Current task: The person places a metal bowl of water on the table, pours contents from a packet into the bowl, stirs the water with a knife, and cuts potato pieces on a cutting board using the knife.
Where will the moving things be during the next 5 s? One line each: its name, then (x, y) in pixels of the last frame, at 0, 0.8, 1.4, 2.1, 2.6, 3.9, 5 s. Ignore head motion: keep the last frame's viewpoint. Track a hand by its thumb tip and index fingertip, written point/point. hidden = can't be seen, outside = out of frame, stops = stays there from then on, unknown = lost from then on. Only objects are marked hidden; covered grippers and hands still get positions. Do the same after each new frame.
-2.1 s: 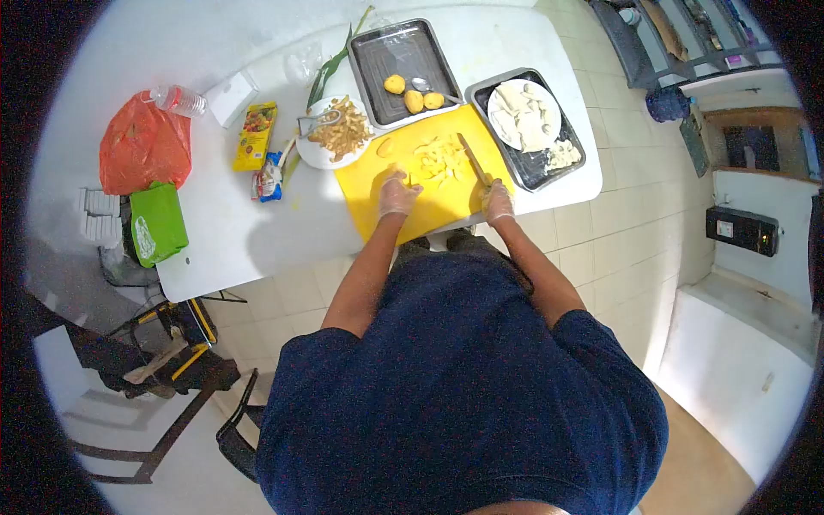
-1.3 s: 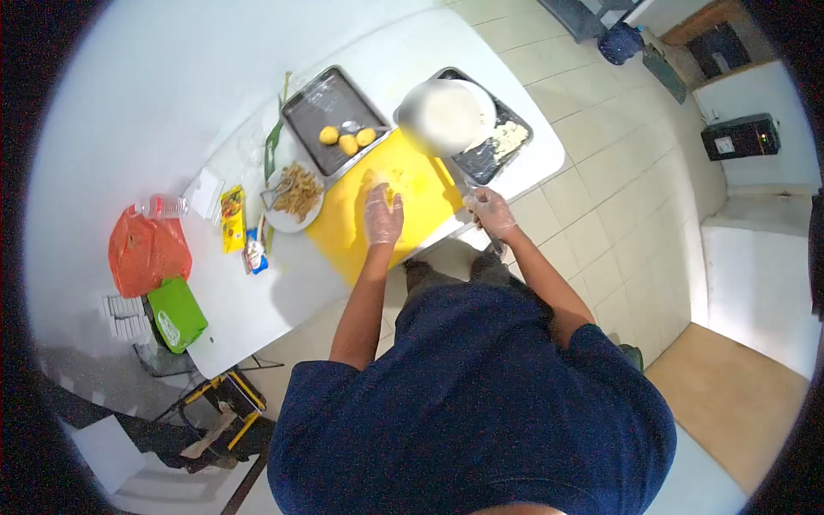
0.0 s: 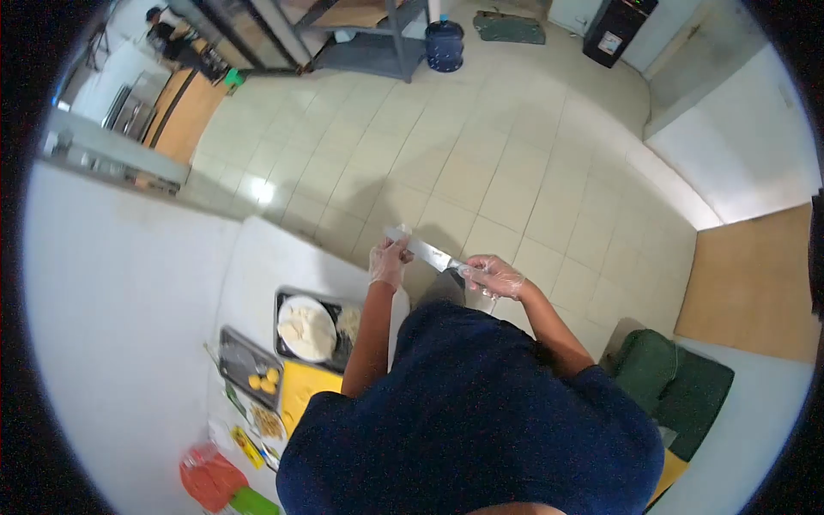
steel kitchen knife: (436, 259) (505, 140) (535, 102) (463, 60) (398, 59) (310, 4) outside
left hand: (405, 235)/(404, 241) (464, 115)/(465, 124) (500, 69)/(503, 75) (481, 42)/(479, 47) (407, 35)/(404, 44) outside/(319, 1) outside
right hand: (464, 272)/(464, 272) (540, 144)/(534, 151) (573, 121)/(563, 125) (450, 75)/(445, 83) (388, 77)/(393, 89) (301, 4)/(306, 12) outside

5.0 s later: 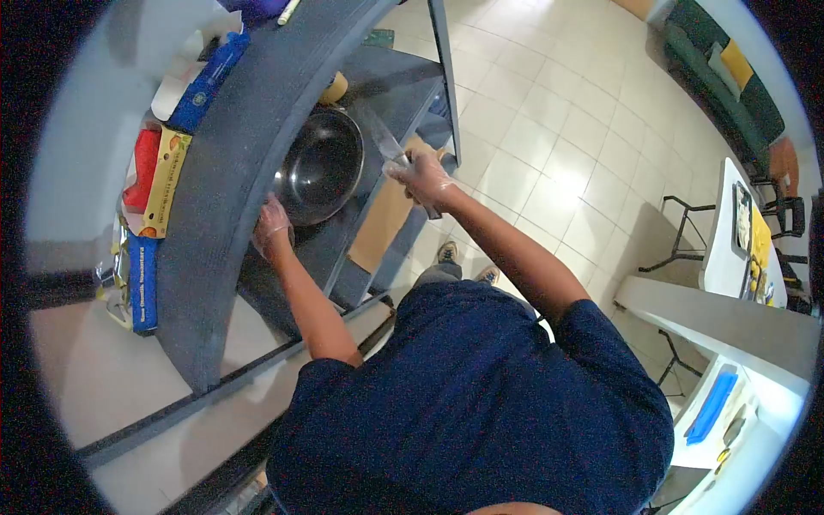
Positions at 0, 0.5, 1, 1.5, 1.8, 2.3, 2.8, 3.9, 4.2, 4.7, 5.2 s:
steel kitchen knife: (394, 154) (363, 137) (387, 133) (466, 142) (538, 152) (646, 162) (688, 151) (742, 108) (751, 112) (768, 129) (787, 170)
large metal bowl: (315, 167) (326, 172) (342, 169) (400, 167) (462, 163) (569, 152) (630, 130) (708, 86) (723, 86) (747, 106) (772, 148)
left hand: (278, 203)/(264, 198) (269, 176)/(252, 178) (289, 175)/(281, 176) (345, 151)/(339, 161) (413, 131)/(406, 143) (547, 109)/(536, 115) (623, 84)/(615, 90) (706, 54)/(701, 56) (727, 58)/(721, 58) (755, 85)/(750, 83) (782, 132)/(778, 130)
right hand: (388, 172)/(402, 172) (351, 152)/(368, 148) (375, 155)/(387, 151) (451, 166)/(458, 163) (522, 175)/(527, 170) (633, 174)/(630, 176) (677, 154)/(676, 157) (736, 103)/(735, 107) (744, 105)/(743, 108) (763, 119)/(761, 123) (784, 160)/(782, 163)

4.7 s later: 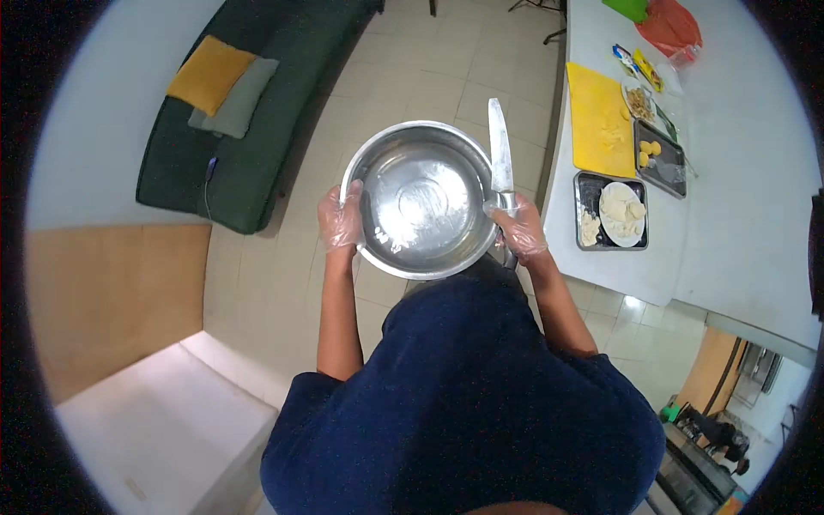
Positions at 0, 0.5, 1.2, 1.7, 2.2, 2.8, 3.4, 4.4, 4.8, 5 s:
steel kitchen knife: (503, 180) (564, 94) (614, 66) (638, 64) (639, 71) (627, 82) (634, 67) (616, 79) (610, 77) (606, 80)
large metal bowl: (421, 200) (482, 93) (562, 35) (595, 39) (607, 46) (601, 56) (612, 44) stops
blue and white packet: (626, 59) (626, 59) (626, 59) (626, 59) (626, 59) (626, 59) (626, 59) (633, 56) (641, 44) (650, 40)
left hand: (358, 184)/(356, 195) (437, 53)/(432, 65) outside (589, 3)/(580, 6) (608, 16)/(598, 16) (605, 29)/(594, 26) (643, 44)/(645, 46) (644, 57)/(644, 61) (646, 38)/(648, 42) (651, 31)/(654, 35)
right hand: (490, 209)/(491, 204) (551, 110)/(551, 113) (596, 62)/(599, 69) (624, 59)/(624, 64) (627, 63)/(626, 68) (615, 71)/(612, 78) (626, 61)/(623, 68) (607, 71)/(609, 80) (604, 72)/(605, 78) (601, 75)/(601, 81)

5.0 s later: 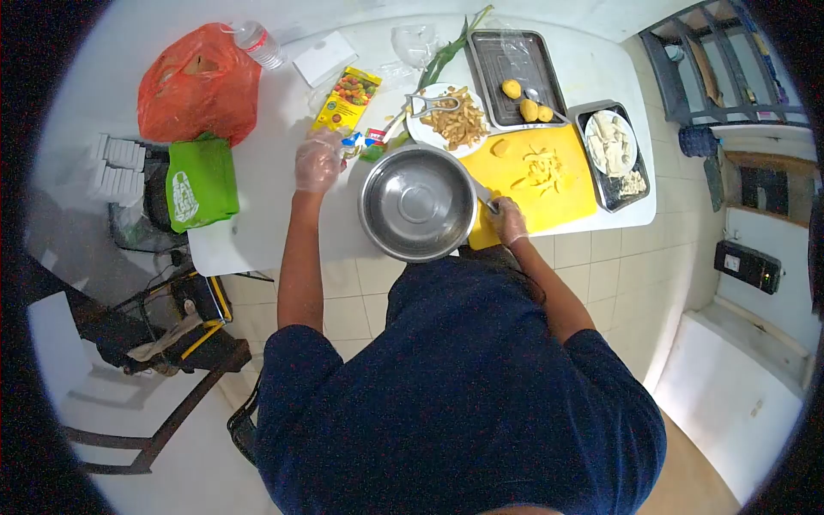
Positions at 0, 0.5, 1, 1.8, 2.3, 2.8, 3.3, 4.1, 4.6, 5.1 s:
steel kitchen knife: (487, 200) (488, 203) hidden hidden hidden hidden hidden hidden (506, 208) (506, 208)
blue and white packet: (359, 143) (394, 159) (452, 177) (471, 181) (473, 174) (470, 172) (467, 175) (467, 182) (442, 213) (425, 229)
left hand: (338, 147)/(342, 138) (372, 167)/(379, 157) (442, 188)/(448, 179) (476, 188)/(471, 180) (475, 190)/(469, 184) (479, 184)/(471, 189) (476, 188)/(467, 192) (471, 202)/(463, 205) (439, 228)/(432, 220) (431, 217)/(417, 215)
right hand: (488, 211)/(495, 207) (489, 203)/(497, 193) (466, 175)/(472, 172) (485, 177)/(484, 174) (480, 176)/(483, 176) (479, 172)/(480, 172) (477, 168)/(480, 169) (474, 174)/(474, 178) (448, 220)/(436, 202) (425, 252)/(413, 220)

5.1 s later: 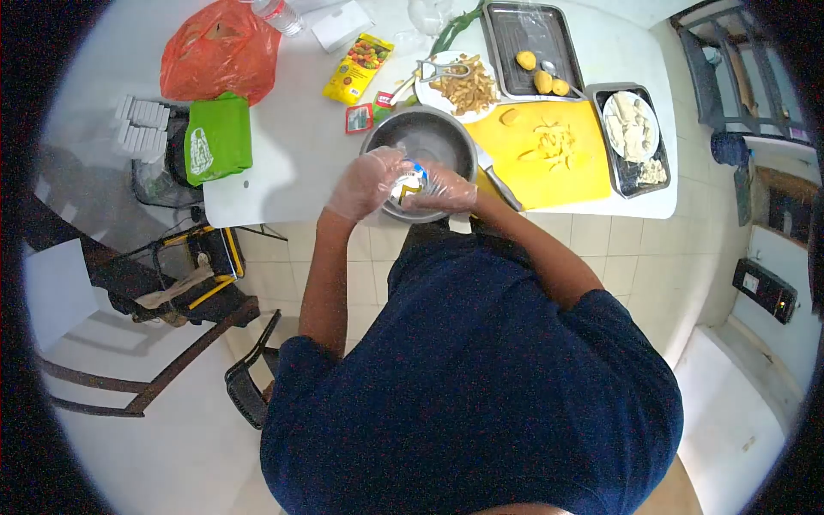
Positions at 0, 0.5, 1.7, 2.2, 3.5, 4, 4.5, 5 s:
blue and white packet: (411, 184) (404, 197) (407, 192) (408, 191) (405, 190) (405, 188) (400, 183) (405, 165)
left hand: (409, 169)/(398, 167) (404, 157)/(398, 158) (403, 155)/(394, 158) (404, 153)/(396, 156) (401, 150)/(393, 154) (398, 149)/(392, 151) (387, 164)/(384, 166) (381, 161)/(384, 155)
right hand: (407, 207)/(401, 175) (396, 199)/(397, 202) (404, 178)/(398, 194) (408, 177)/(401, 193) (405, 173)/(397, 190) (405, 172)/(398, 189) (398, 188)/(398, 182) (407, 180)/(412, 157)

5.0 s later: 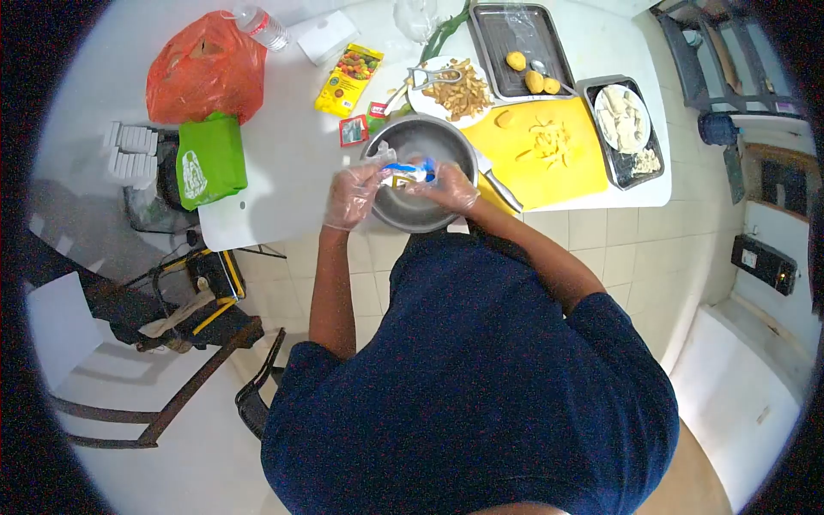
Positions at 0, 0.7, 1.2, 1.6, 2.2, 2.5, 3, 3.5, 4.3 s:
steel kitchen knife: (491, 175) (493, 178) (491, 176) (494, 172) (472, 193) (463, 197) (461, 197) (457, 182) (448, 184)
blue and white packet: (408, 175) (368, 81) (388, 93) (381, 98) stops
left hand: (385, 173)/(387, 166) (371, 81)/(365, 78) (391, 103)/(383, 96) (377, 113)/(369, 110) (363, 180)/(356, 170) stops
right hand: (412, 191)/(414, 166) (507, 179)/(512, 169) (498, 190)/(507, 183) (499, 190)/(506, 182) (499, 218)/(496, 207) (482, 211)/(486, 211) (477, 212)/(483, 212) (469, 200)/(469, 197) (456, 196)/(456, 190)

